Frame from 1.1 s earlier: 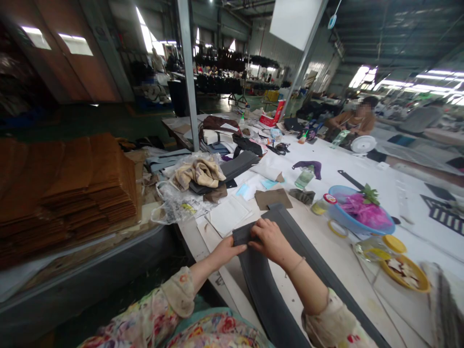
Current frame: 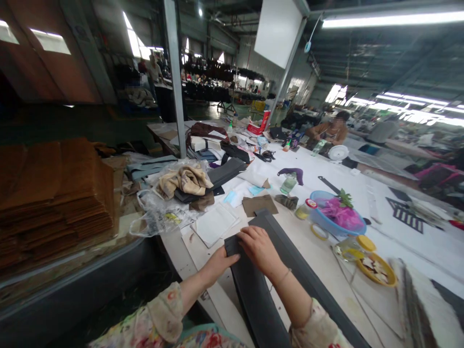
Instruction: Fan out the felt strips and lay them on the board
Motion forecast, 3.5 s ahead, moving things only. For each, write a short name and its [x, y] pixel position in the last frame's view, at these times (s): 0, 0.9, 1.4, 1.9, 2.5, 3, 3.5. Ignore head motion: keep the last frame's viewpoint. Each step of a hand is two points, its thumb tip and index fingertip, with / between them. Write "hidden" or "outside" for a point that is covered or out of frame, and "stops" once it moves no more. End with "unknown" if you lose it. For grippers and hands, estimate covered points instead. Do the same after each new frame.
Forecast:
bunch of dark grey felt strips: [255, 298] [254, 297] [252, 300] [253, 300] [256, 294] [259, 287] [259, 304]
left hand: [241, 256]/[242, 243] [237, 254]/[238, 242] [236, 255]/[236, 240] [226, 230]/[233, 233] [246, 263]/[249, 254] [251, 257]/[253, 253] [239, 253]/[238, 252]
right hand: [243, 243]/[237, 236] [250, 255]/[250, 258] [251, 260]/[246, 261] [251, 262]/[246, 264] [255, 255]/[253, 262] [264, 264]/[262, 255] [270, 317]/[274, 295]

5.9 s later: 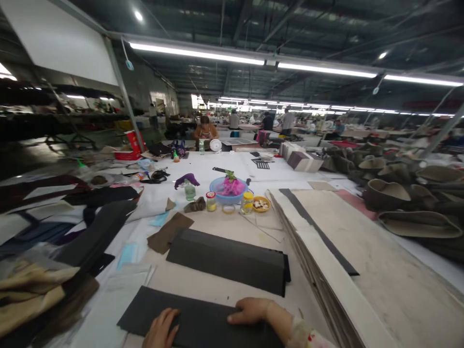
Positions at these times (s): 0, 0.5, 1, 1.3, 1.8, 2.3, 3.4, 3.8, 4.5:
bunch of dark grey felt strips: [203, 322] [226, 305] [302, 248] [359, 244] [346, 223] [324, 223] [290, 206] stops
bunch of dark grey felt strips: [228, 261] [228, 261] [228, 261] [228, 261] [228, 261] [228, 261] [228, 261] [228, 261] [215, 270]
right hand: [232, 322]/[236, 316] [233, 329]/[236, 316] [290, 264]/[286, 256] [363, 247]/[353, 244] [352, 230]/[347, 233] [332, 234]/[330, 240] [259, 233]/[258, 231] [233, 239]/[238, 250] [230, 277]/[222, 261]

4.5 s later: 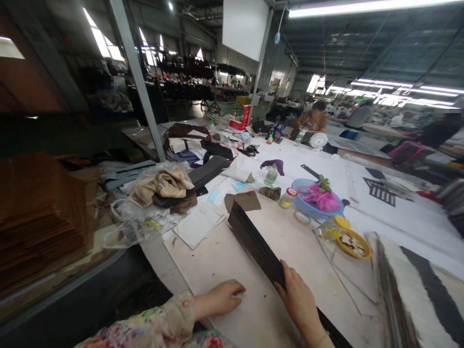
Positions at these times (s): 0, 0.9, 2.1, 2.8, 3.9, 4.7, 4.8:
bunch of dark grey felt strips: [270, 264] [245, 307] [252, 280] [237, 277] stops
left hand: [239, 304]/[247, 295] [230, 254]/[242, 269] [218, 241]/[216, 229] [205, 251]/[209, 244] [211, 248]/[212, 244] [214, 248]/[213, 249] [213, 248]/[213, 248]
right hand: [280, 283]/[279, 261] outside/[260, 316] [284, 314]/[271, 307] [233, 292]/[240, 266] [235, 294]/[243, 270] [239, 300]/[246, 275] [239, 299]/[246, 274]

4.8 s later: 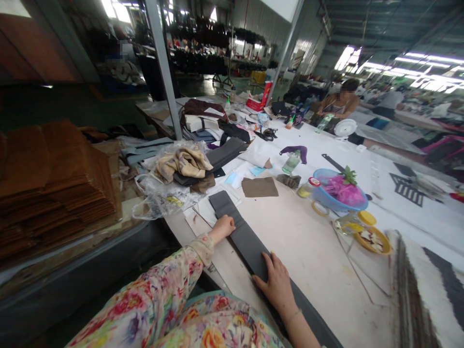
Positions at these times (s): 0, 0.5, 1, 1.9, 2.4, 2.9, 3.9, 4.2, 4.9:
left hand: [234, 228]/[233, 228] [233, 227]/[230, 224] [229, 224]/[228, 224] [236, 218]/[232, 217] [235, 229]/[239, 220] unknown
right hand: [258, 276]/[265, 255] [258, 275]/[264, 254] [255, 273]/[262, 253] [255, 272]/[262, 252] [259, 256]/[261, 250] [259, 253]/[260, 241] [261, 252]/[261, 244] [261, 253]/[262, 243] [259, 249]/[259, 245]

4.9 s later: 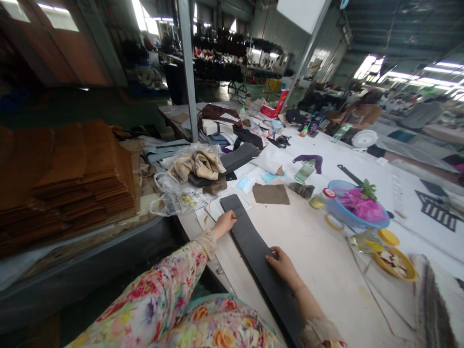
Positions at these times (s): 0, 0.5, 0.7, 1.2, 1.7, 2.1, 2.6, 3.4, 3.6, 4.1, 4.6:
right hand: [268, 256]/[268, 252] [265, 250]/[265, 248] [265, 250]/[265, 248] [265, 250]/[265, 246] [265, 251]/[264, 244] [264, 251]/[262, 244] [266, 252]/[263, 244] [266, 253]/[264, 242] [265, 253]/[264, 247] stops

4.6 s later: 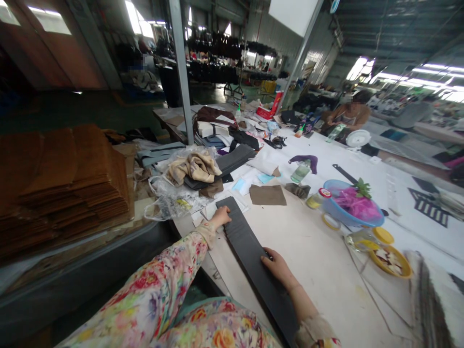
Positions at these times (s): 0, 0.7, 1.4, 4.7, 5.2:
bunch of dark grey felt strips: [254, 260] [255, 261] [250, 252] stops
left hand: [230, 221]/[229, 213] [231, 224]/[233, 217] [225, 207]/[223, 201] unknown
right hand: [264, 258]/[262, 249] [264, 260]/[263, 252] [253, 239]/[253, 236] [252, 241]/[252, 241] [253, 242]/[257, 241]

